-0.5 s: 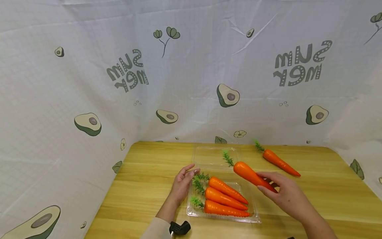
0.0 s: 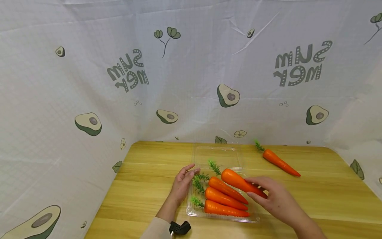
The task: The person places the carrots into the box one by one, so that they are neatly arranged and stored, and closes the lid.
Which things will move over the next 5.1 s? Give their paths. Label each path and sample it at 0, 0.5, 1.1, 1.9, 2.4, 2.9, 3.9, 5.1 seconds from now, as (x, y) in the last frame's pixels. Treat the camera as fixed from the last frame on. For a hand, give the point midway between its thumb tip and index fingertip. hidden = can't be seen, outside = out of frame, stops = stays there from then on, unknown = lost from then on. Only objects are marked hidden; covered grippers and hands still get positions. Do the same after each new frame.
orange carrot with green top: (239, 182) (226, 191) (221, 198) stops
right hand: (253, 189) (240, 198) (233, 204) (237, 200) (252, 186) (269, 172) (290, 162) (290, 166)

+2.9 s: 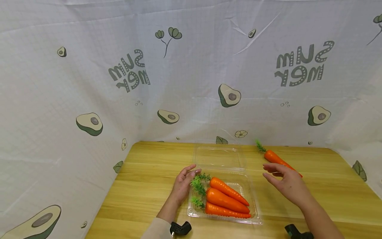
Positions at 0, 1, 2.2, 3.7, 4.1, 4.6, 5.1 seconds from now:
orange carrot with green top: (278, 161) (278, 161) (277, 162) (241, 173) (232, 181) (226, 186) (225, 186)
right hand: (271, 172) (292, 163) (291, 167) (255, 181) (245, 188) (239, 192) (237, 192)

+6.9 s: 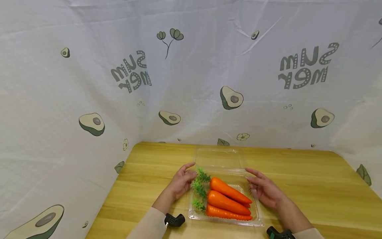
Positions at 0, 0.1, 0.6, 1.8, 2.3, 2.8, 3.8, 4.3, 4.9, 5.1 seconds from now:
orange carrot with green top: (224, 202) (224, 202) (224, 200) (223, 180) stops
orange carrot with green top: (227, 190) (227, 190) (227, 188) (225, 170) stops
clear plastic box with hinged lid: (224, 197) (224, 197) (223, 194) (222, 174) (222, 174) (222, 173) (223, 176) stops
left hand: (202, 170) (203, 169) (201, 167) (202, 154) (202, 154) (202, 155) (202, 157) (198, 164) (196, 186) (198, 187)
right hand: (256, 175) (256, 175) (256, 173) (252, 156) (253, 157) (254, 159) (256, 160) (261, 171) (264, 187) (263, 192)

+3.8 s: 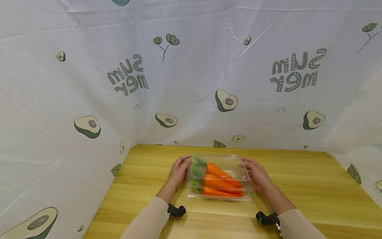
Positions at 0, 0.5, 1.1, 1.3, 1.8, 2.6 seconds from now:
left hand: (197, 158) (194, 166) (192, 187) (194, 189) (196, 185) (195, 183)
right hand: (250, 161) (255, 172) (258, 187) (257, 192) (255, 188) (253, 186)

